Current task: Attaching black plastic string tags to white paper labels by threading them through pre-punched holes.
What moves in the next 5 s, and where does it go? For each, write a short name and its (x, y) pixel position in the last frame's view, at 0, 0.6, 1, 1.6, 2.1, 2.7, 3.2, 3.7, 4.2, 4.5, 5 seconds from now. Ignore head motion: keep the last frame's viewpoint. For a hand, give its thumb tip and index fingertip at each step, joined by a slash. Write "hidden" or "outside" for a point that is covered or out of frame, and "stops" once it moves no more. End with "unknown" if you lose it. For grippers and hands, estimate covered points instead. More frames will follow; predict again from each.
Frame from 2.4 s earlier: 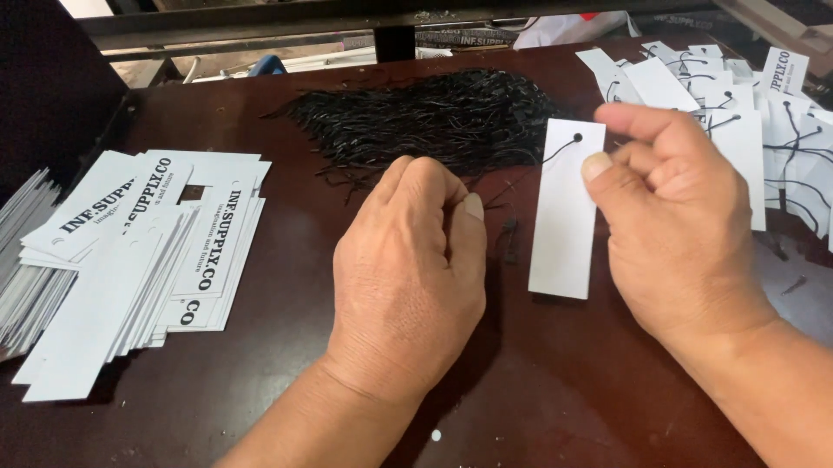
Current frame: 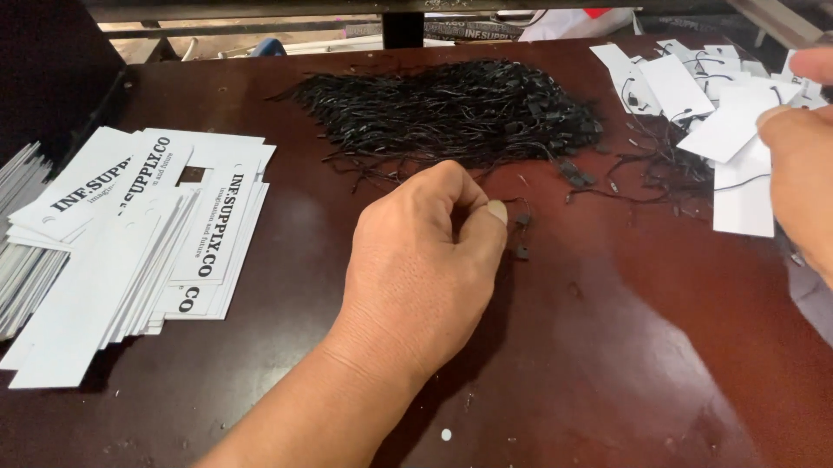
black string tag: hidden hidden hidden (546, 224) (544, 234) (550, 163) (663, 168) (591, 198) (576, 211) (568, 218) (553, 231)
left hand: (485, 210)/(474, 243) (428, 170)/(435, 180) (450, 185)/(455, 195) (533, 251)/(510, 259) (525, 243)/(552, 191) (469, 175)/(477, 174) (440, 161)/(440, 157) (446, 178)/(473, 165) (565, 215)/(551, 130) (563, 212)/(551, 135) (437, 161)/(435, 158)
right hand: (780, 116)/(787, 67) (557, 232)/(538, 216) (531, 258)/(516, 246) (571, 208)/(573, 215) (554, 243)/(558, 214) (628, 172)/(619, 163) (685, 145)/(698, 127) (684, 172)/(663, 143) (558, 228)/(550, 227) (539, 228)/(564, 257) (578, 190)/(584, 203)

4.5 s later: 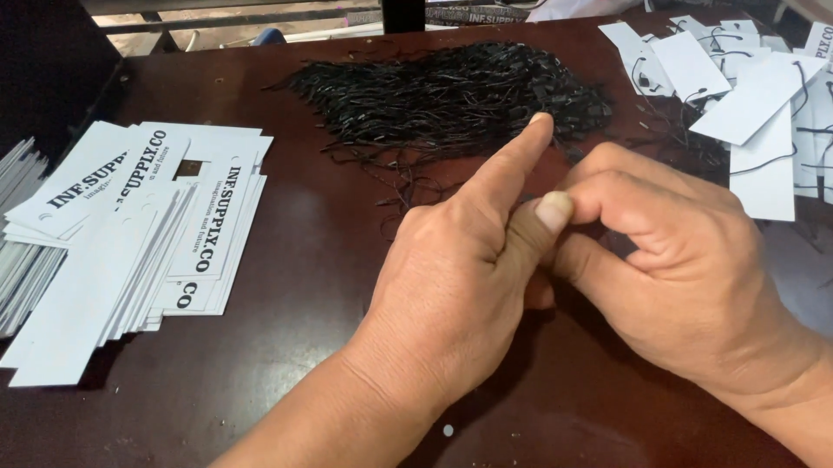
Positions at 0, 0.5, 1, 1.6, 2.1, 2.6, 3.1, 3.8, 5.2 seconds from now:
white paper label: (78, 298) (78, 298) (78, 298) (121, 255) (120, 233) (96, 219) (417, 228) (557, 228) (654, 183)
black string tag: (567, 206) (552, 219) (541, 224) (538, 225) (540, 227) (540, 227) (544, 226) (572, 169) (608, 126)
left hand: (558, 199)/(547, 118) (429, 148)/(427, 146) (149, 208)/(106, 207) (118, 240)/(97, 260) (106, 234)/(73, 284) (72, 225)/(77, 254) (385, 243)/(438, 191) (534, 279)/(577, 190) (492, 175)/(490, 200)
right hand: (534, 217)/(560, 246) (577, 177)/(583, 190) (574, 184)/(581, 195) (569, 185)/(574, 196) (568, 189)/(573, 200) (566, 191)/(569, 204) (575, 190)/(575, 198) (575, 180)/(582, 186) (665, 126)/(659, 113)

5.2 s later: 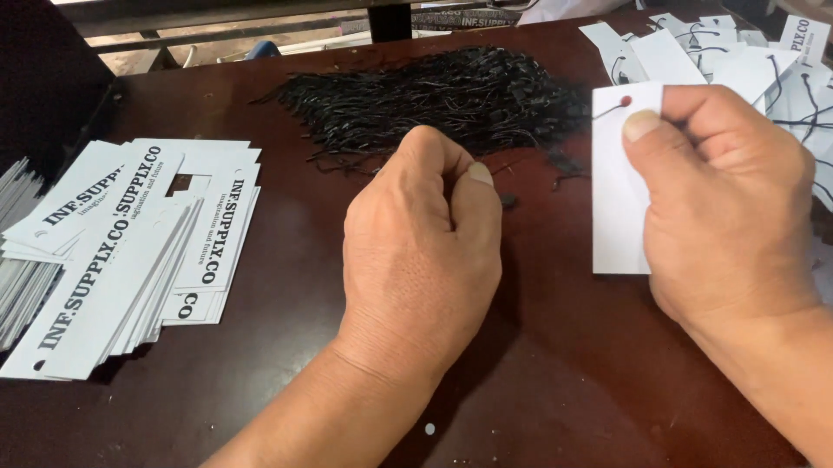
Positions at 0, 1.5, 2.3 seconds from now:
white paper label: (626, 179) hidden (759, 157)
black string tag: (573, 126) hidden (758, 149)
left hand: (464, 177)/(464, 201) (394, 152)/(410, 177) (412, 168)/(422, 192)

